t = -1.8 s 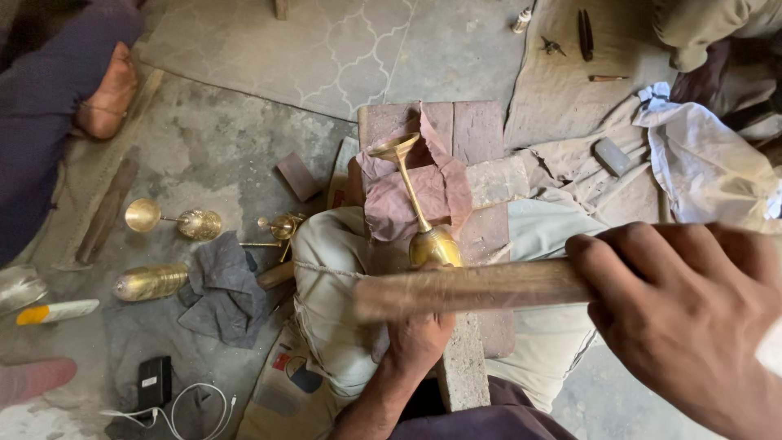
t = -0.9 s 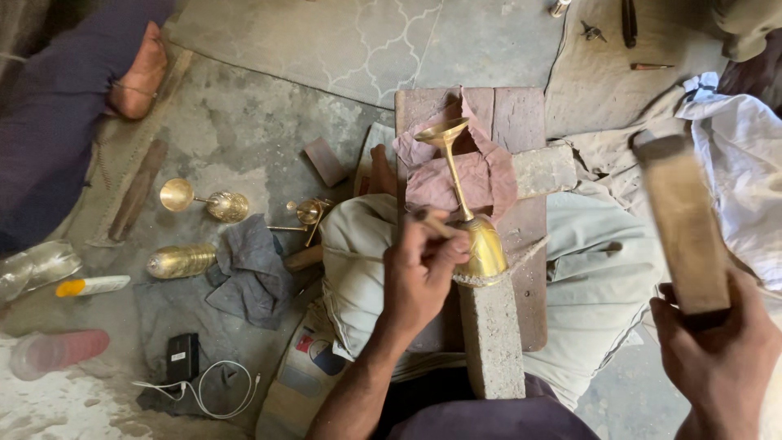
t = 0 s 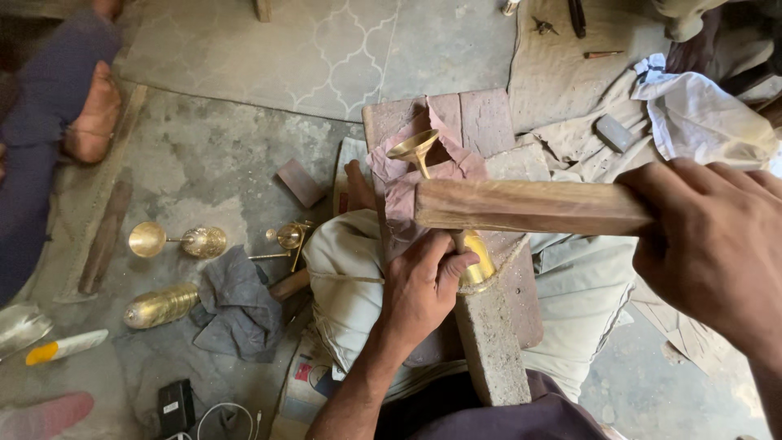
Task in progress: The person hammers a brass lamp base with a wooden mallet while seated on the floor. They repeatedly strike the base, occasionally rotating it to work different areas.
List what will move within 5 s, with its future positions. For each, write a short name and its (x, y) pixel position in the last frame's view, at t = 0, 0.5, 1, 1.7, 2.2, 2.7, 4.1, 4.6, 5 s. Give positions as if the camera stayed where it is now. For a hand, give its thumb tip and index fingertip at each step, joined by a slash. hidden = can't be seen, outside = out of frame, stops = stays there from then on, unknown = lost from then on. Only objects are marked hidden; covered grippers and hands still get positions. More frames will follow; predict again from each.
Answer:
wooden mallet stick: (586, 209) (573, 222) (563, 243) (580, 260) (631, 184) (563, 158) (555, 298) (591, 223) (509, 210)
small metal chisel: (458, 241) hidden hidden hidden (414, 243) (445, 243) (431, 287) (423, 266) (425, 277)
left hand: (477, 252)/(460, 239) (472, 258)/(463, 241) (467, 273)/(462, 259) (464, 284)/(482, 275) (444, 250)/(431, 245) (467, 253)/(452, 244) (459, 276)/(442, 275) (451, 267)/(429, 254) (456, 270)/(431, 266)
right hand: (642, 224)/(634, 188) (624, 239)/(607, 205) (617, 252)/(608, 221) (639, 268)/(631, 241) (618, 256)/(647, 214) (602, 199)/(620, 156) (598, 287)/(578, 238) (638, 244)/(648, 181) (586, 245)/(577, 179)

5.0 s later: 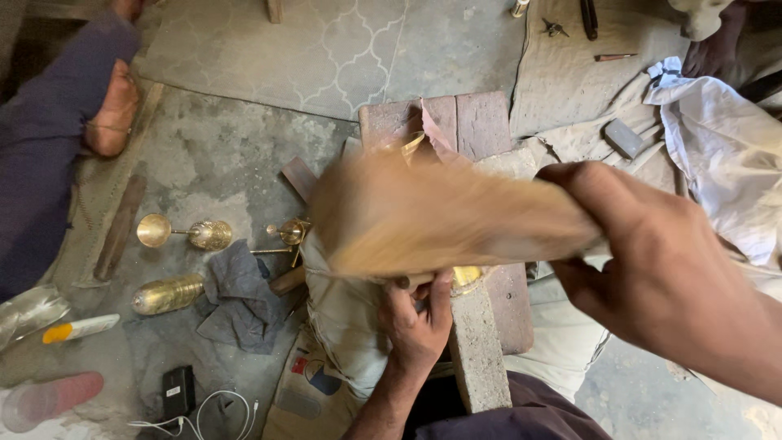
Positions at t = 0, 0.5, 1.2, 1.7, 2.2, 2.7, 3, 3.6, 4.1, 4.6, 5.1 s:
wooden mallet stick: (489, 220) (597, 213) (598, 297) (692, 293) (656, 252) (654, 191) (550, 209) (560, 228) (552, 274) (557, 275) (561, 279)
small metal chisel: (413, 281) (462, 245) (516, 261) (508, 255) (490, 252) (448, 243) (449, 244) (404, 257) hidden hidden hidden
left hand: (444, 275)/(419, 270) (470, 263)/(462, 234) (492, 259)/(523, 257) (478, 264)/(513, 245) (477, 272)/(486, 246) (462, 260)/(448, 245) (464, 262)/(453, 244) (434, 261)/(422, 256) (452, 291)/(434, 285) (446, 289)/(438, 278) (457, 287)/(450, 277)
right hand: (564, 258)/(556, 191) (650, 220)/(640, 193) (593, 312)/(616, 307) (612, 304)/(645, 290) (601, 269)/(630, 262) (596, 253)/(636, 215) (611, 229)/(591, 179) (614, 251)/(603, 196) (577, 258)/(567, 220) (595, 263)/(587, 221) (620, 272)/(594, 228)

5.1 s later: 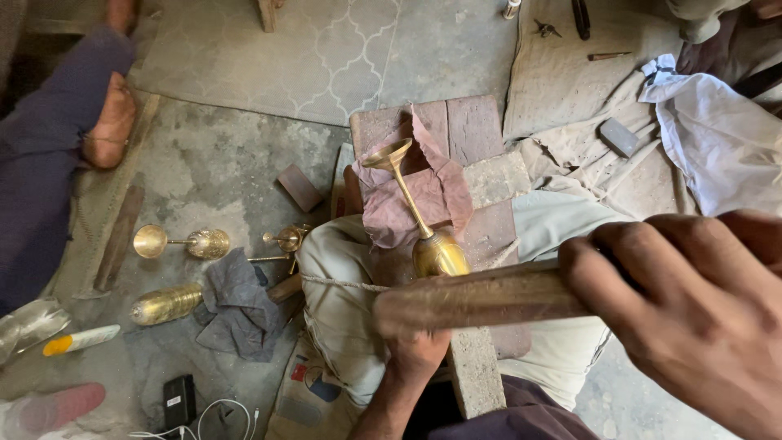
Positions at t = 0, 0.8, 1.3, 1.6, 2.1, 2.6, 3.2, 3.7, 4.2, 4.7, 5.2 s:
wooden mallet stick: (550, 291) (622, 231) (643, 245) (584, 296) (605, 266) (596, 242) (624, 244) (582, 250) (545, 184) (530, 254) (597, 269)
small metal chisel: hidden (491, 249) (508, 251) (512, 272) (443, 277) (455, 269) (503, 256) (464, 269) (426, 281) (461, 276) (497, 270)
left hand: (454, 296)/(446, 285) (462, 264)/(481, 246) (483, 262)/(505, 251) (478, 273)/(496, 272) (467, 283)/(447, 273) (468, 284)/(455, 271) (490, 275)/(496, 253) (468, 282)/(456, 258) (449, 287)/(432, 273) (464, 285)/(461, 265) (475, 279)/(500, 257)
right hand: (610, 285)/(582, 241) (616, 263)/(639, 238) (600, 290)/(620, 274) (603, 319)/(614, 307) (605, 288)/(625, 256) (619, 262)/(626, 220) (629, 277)/(647, 253) (652, 280)/(638, 247) (560, 283)/(602, 201) (617, 282)/(584, 229) (609, 301)/(632, 271)

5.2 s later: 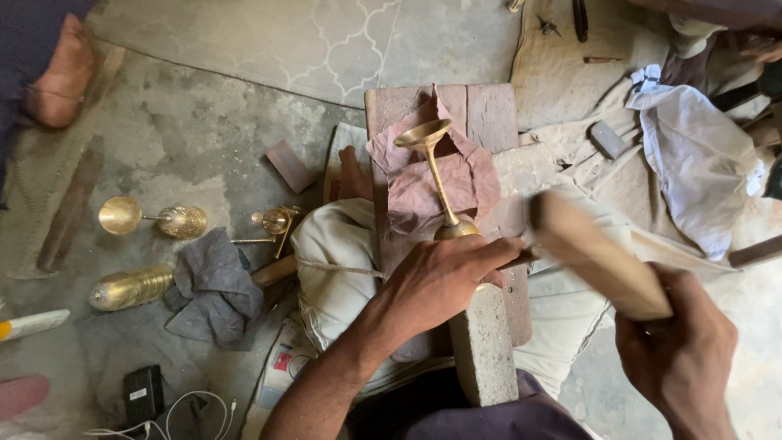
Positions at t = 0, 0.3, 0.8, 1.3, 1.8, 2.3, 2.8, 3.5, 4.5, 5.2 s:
wooden mallet stick: (605, 263) (645, 248) (628, 214) (478, 297) (563, 287) (672, 205) (627, 229) (655, 397) (698, 388) (633, 268)
small metal chisel: (513, 259) (472, 253) (474, 259) (473, 254) (473, 249) (472, 244) (485, 245) (524, 308) (529, 305) (474, 255)
left hand: (488, 267)/(518, 246) (485, 263)/(480, 246) (484, 277)/(475, 253) (461, 285)/(454, 273) (437, 270)/(432, 264) (487, 264)/(474, 237) (488, 270)/(486, 237) (487, 280)/(531, 295) (501, 281)/(537, 293) (466, 265)/(482, 244)
right hand: (614, 293)/(640, 265) (632, 294)/(670, 275) (603, 265)/(654, 232) (541, 291)/(515, 238) (633, 302)/(634, 255) (632, 281)/(664, 266) (610, 270)/(646, 232) (585, 333)/(618, 337) (614, 339)/(628, 350) (637, 301)/(671, 279)

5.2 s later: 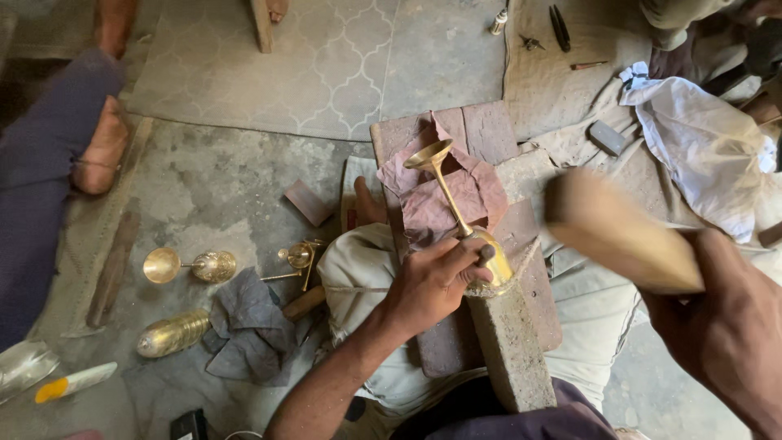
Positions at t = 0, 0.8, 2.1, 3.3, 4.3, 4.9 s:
wooden mallet stick: (635, 244) (617, 240) (580, 242) (604, 233) (659, 370) (662, 259)
small metal chisel: (483, 257) (471, 244) (471, 265) (481, 255) (519, 314) (450, 273)
left hand: (477, 268)/(488, 246) (488, 259)/(477, 243) (487, 275)/(476, 264) (495, 273)/(479, 256) (490, 297)/(519, 296) (469, 284)/(461, 274)
right hand: (646, 275)/(673, 248) (663, 265)/(676, 234) (637, 242)/(627, 219) (663, 259)/(657, 212) (621, 325)/(662, 318) (634, 311)/(674, 297)

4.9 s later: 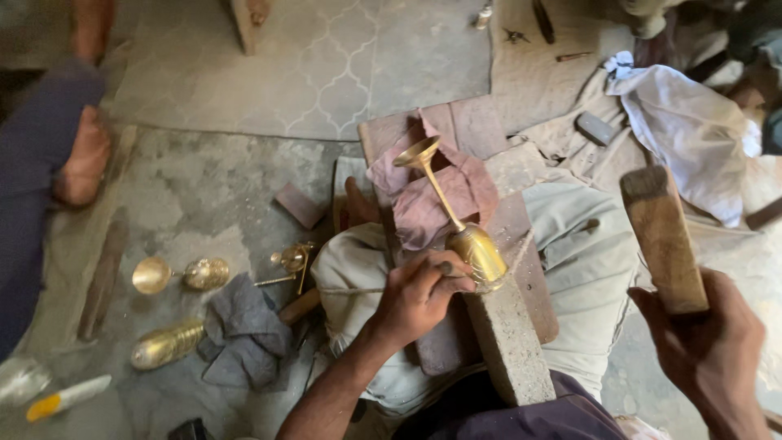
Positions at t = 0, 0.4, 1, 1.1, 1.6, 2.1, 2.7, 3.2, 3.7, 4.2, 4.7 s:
wooden mallet stick: (666, 247) (631, 247) (525, 236) (494, 244) (473, 265) (552, 252) (661, 170) (569, 201) (601, 210) (564, 229) (524, 182)
small metal chisel: (451, 270) (470, 273) (444, 277) hidden hidden hidden (480, 253) (483, 253) (461, 252) (466, 258) (472, 263)
left hand: (470, 281)/(462, 271) (479, 279)/(491, 270) (464, 278)/(458, 276) (463, 278)/(454, 272) (455, 289)/(454, 288) (461, 291)/(456, 280) (502, 263)/(486, 249) (504, 261)/(490, 248) (484, 256)/(474, 258) (501, 271)/(491, 251) (493, 270)/(479, 255)
right hand: (639, 301)/(680, 285) (626, 283)/(649, 241) (576, 238)/(544, 210) (560, 232)/(528, 210) (524, 257)/(501, 205) (606, 254)/(584, 211) (645, 241)/(674, 215) (599, 216)/(597, 196) (633, 212)/(625, 189) (609, 216)/(607, 206) (575, 230)/(563, 196)

